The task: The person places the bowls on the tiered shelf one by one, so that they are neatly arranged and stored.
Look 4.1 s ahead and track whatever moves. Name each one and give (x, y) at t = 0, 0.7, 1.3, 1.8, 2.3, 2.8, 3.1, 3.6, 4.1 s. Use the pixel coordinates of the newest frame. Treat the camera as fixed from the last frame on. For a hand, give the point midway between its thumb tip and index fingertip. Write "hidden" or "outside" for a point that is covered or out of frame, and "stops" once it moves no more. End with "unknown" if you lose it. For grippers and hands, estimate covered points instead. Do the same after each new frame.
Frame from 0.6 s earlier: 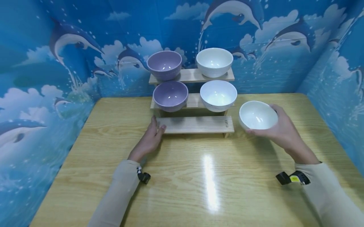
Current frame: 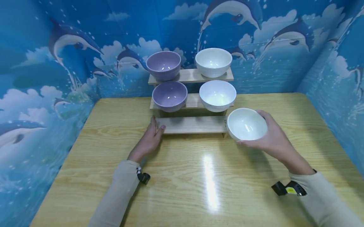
small white ceramic bowl: (247, 125) (227, 133) (208, 135) (199, 136) (196, 132) (195, 129) (194, 127) (195, 125) (194, 123)
right hand: (247, 124) (228, 133) (210, 136) (201, 137) (198, 133) (198, 130) (198, 128) (197, 126) (195, 125)

